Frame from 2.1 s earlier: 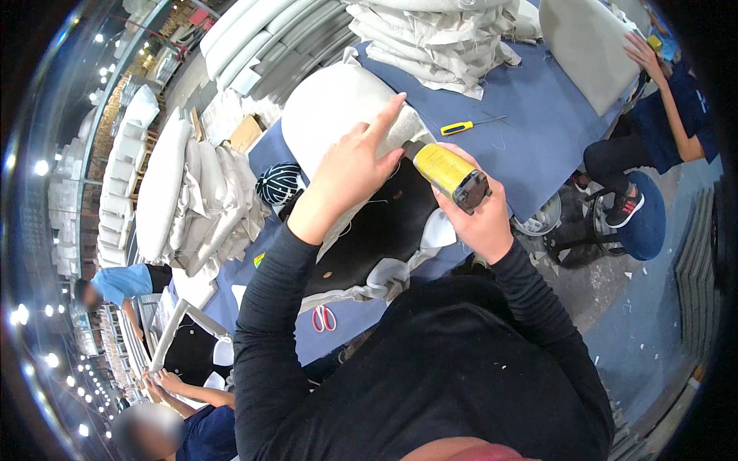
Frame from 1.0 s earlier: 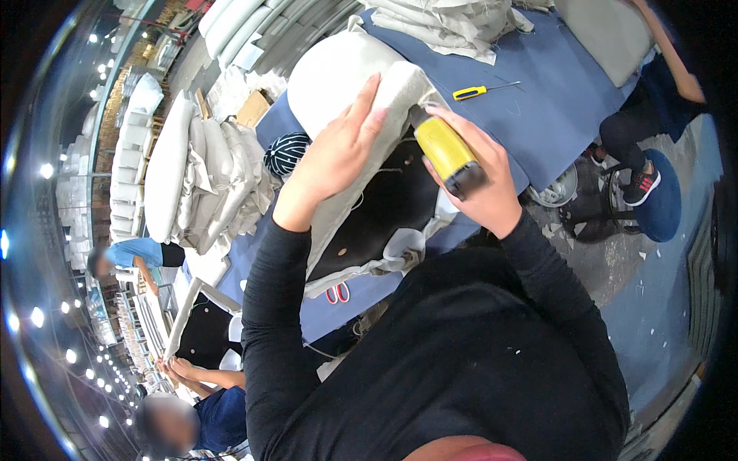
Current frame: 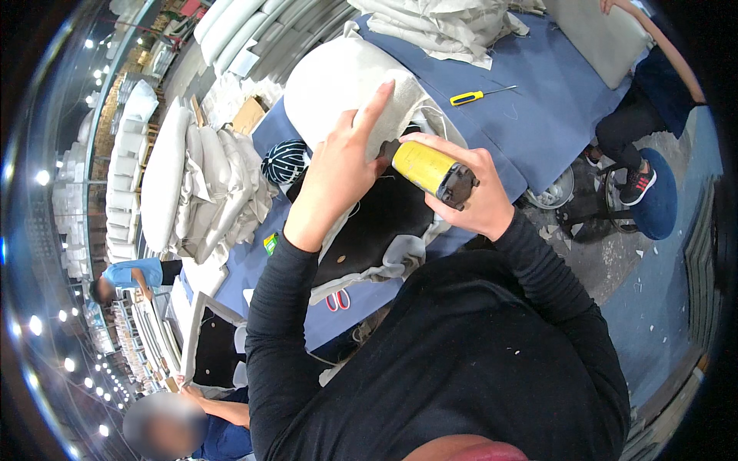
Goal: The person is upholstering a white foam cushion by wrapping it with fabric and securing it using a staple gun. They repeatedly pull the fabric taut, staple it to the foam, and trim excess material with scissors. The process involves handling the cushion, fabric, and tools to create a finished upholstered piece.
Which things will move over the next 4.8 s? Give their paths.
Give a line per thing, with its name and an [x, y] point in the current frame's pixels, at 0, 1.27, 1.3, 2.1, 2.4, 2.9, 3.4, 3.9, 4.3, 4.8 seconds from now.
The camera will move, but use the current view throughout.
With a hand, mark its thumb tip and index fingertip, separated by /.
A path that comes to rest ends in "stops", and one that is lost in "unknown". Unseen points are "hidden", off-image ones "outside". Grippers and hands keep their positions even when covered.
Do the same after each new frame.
fabric-covered seat cushion with black base: [371, 207] [370, 111] [365, 110] [356, 109] [361, 108] [363, 112] [363, 109] [368, 105] [371, 104] [375, 109]
yellow pneumatic staple gun: [430, 171] [388, 192] [379, 184] [368, 173] [366, 166] [381, 175] [383, 173] [376, 174] [377, 185] [385, 194]
left hand: [381, 158]/[387, 82] [342, 117]/[325, 90] [333, 113]/[322, 92] [328, 172]/[310, 124] [335, 176]/[320, 119] [304, 160]/[313, 151] [338, 180]/[316, 135] [344, 185]/[323, 138] [346, 191]/[326, 138] [340, 197]/[332, 136]
right hand: [432, 192]/[414, 136] [396, 199]/[374, 167] [391, 195]/[370, 163] [380, 190]/[358, 158] [380, 186]/[352, 149] [395, 192]/[365, 159] [396, 193]/[369, 159] [390, 192]/[360, 155] [392, 202]/[359, 165] [397, 210]/[367, 168]

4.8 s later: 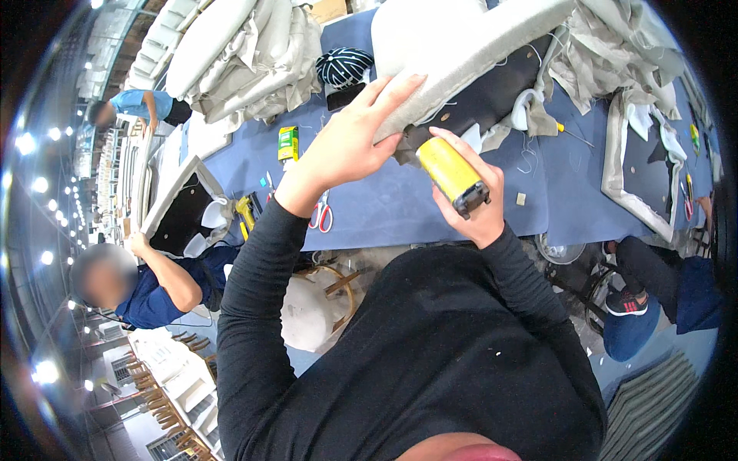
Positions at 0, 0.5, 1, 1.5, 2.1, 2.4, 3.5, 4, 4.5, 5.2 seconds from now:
fabric-covered seat cushion with black base: [479, 81] [476, 74] [476, 80] [473, 82] [465, 77] [463, 71] [401, 134] [482, 181] [464, 171] [463, 160]
yellow pneumatic staple gun: [450, 173] [434, 179] [421, 181] [416, 184] [403, 172] [396, 170] [447, 172] stops
left hand: [390, 137]/[420, 77] [390, 142]/[417, 78] [383, 152]/[415, 89] [375, 141]/[411, 82] [364, 137]/[403, 72] [359, 133]/[401, 65] [409, 195]/[407, 101] [374, 173]/[384, 176] [410, 174]/[396, 149] [411, 172]/[403, 150]
right hand: [437, 184]/[436, 129] [430, 185]/[428, 134] [421, 188]/[412, 136] [414, 189]/[412, 135] [401, 182]/[396, 129] [395, 180]/[390, 129] [513, 111]/[528, 82] [549, 131]/[549, 108] [567, 172]/[546, 171] [529, 181]/[531, 195]

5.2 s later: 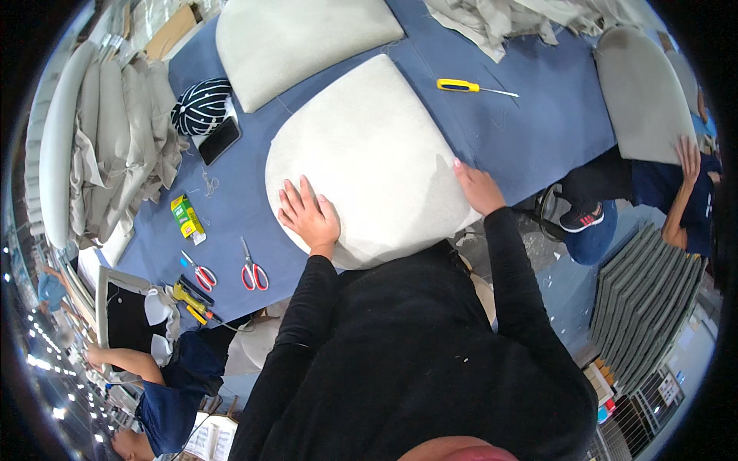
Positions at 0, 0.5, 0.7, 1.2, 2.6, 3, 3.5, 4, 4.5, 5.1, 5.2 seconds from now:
fabric-covered seat cushion with black base: [371, 164] [362, 161] [361, 161] [371, 163] [247, 257] [274, 246] [260, 199] [312, 207] [318, 224] [294, 276] [314, 271]
yellow pneumatic staple gun: [385, 352] [385, 352] [385, 352] [385, 352] [385, 352] [427, 158] [450, 144] [446, 293] [459, 296] [456, 158] [441, 168]
left hand: [320, 198]/[302, 178] [326, 200]/[305, 178] [325, 200]/[305, 179] [317, 194]/[297, 174] [267, 287]/[114, 283] [321, 293]/[239, 270] [309, 249]/[220, 214] [344, 250]/[254, 209] [347, 259]/[260, 217] [297, 334]/[256, 305] [280, 331]/[261, 310]
right hand: [454, 163]/[458, 169] [389, 37]/[385, 52] [398, 38]/[394, 52] [505, 194]/[494, 199] [236, 143]/[207, 130] [431, 183]/[429, 160] [447, 154]/[444, 143] [440, 307]/[436, 292] [434, 313]/[443, 286] [449, 178]/[455, 147] [433, 174]/[437, 138]

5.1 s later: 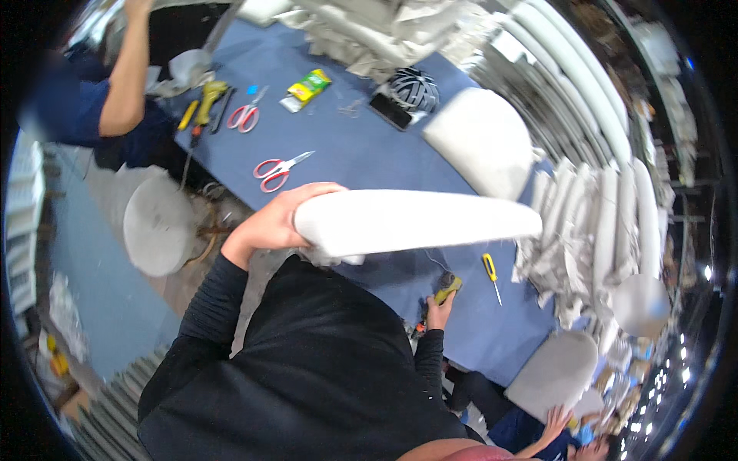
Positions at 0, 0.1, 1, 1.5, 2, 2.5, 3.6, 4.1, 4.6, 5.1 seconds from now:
fabric-covered seat cushion with black base: [409, 221] [372, 234] [462, 212] [467, 228] [477, 263] [481, 239] [511, 221] [497, 213] [493, 198] [488, 205]
left hand: [321, 244]/[342, 193] [278, 224]/[289, 196] [478, 196]/[496, 125] [533, 196]/[544, 186] [520, 257]/[548, 228] [512, 237]/[542, 222] [530, 227]/[551, 203] [539, 170]/[557, 170] [582, 200]/[585, 177] [540, 102]/[546, 96]
right hand: [429, 295]/[449, 285] [423, 283]/[447, 271] [436, 253]/[482, 242] [406, 261]/[468, 256] [484, 258]/[548, 248] [463, 222]/[548, 222] [492, 206]/[569, 208] [485, 187]/[562, 186] [477, 175]/[541, 172] [530, 176]/[561, 177]

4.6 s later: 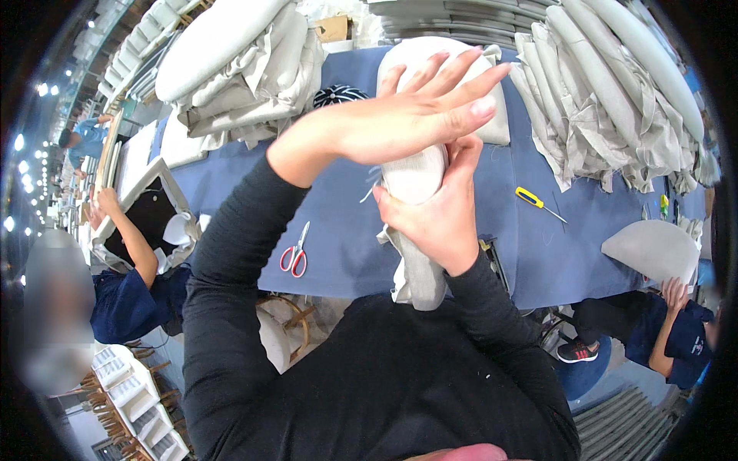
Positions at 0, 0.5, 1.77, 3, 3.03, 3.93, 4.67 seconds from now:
fabric-covered seat cushion with black base: [415, 190] [435, 184] [402, 230] [428, 265] [429, 264] [430, 230] [449, 212]
yellow-handled screwdriver: [539, 203] hidden [545, 205] [444, 150] [450, 148] [501, 264] hidden
left hand: [491, 118]/[499, 65] [341, 75]/[353, 52] [444, 217]/[419, 135] [464, 281]/[456, 190] [465, 280]/[456, 191] [443, 210]/[441, 127] [382, 237]/[378, 211]
right hand: [381, 185]/[447, 112] [443, 125]/[486, 86] [534, 202]/[544, 197] [428, 167]/[434, 104] [455, 159]/[468, 92] [500, 180]/[513, 155] [487, 221]/[539, 183]

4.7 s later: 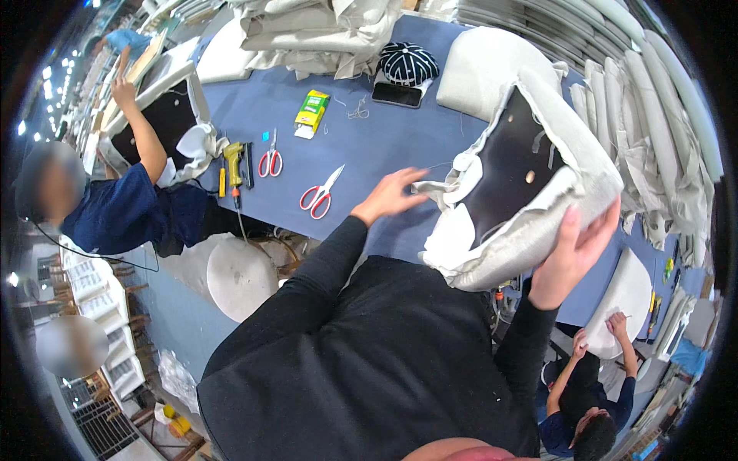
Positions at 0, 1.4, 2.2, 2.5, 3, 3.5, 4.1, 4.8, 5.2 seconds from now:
fabric-covered seat cushion with black base: [525, 184] [523, 159] [535, 163] [534, 173] [559, 199] [559, 203] [509, 200] [516, 207] [546, 201]
yellow pneumatic staple gun: [503, 295] [503, 295] [503, 295] [503, 295] [503, 295] [503, 295] [503, 295] [540, 307] [566, 314]
yellow-handled screwdriver: hidden hidden hidden [584, 246] [657, 270] [670, 334] [543, 238] [582, 229] hidden
left hand: [423, 199]/[424, 172] [525, 38]/[505, 46] [540, 92]/[516, 103] [553, 108]/[526, 118] [587, 159]/[569, 153] [586, 172]/[569, 162] [532, 93]/[530, 102] [542, 223]/[586, 167] [548, 243]/[609, 176]
right hand: [562, 201]/[605, 187] [599, 416]/[598, 421] [524, 229]/[531, 230] [573, 244]/[574, 248] [660, 273]/[673, 272] [671, 316]/[678, 315] [536, 227]/[538, 233] [500, 248]/[527, 220] [491, 260]/[509, 249]

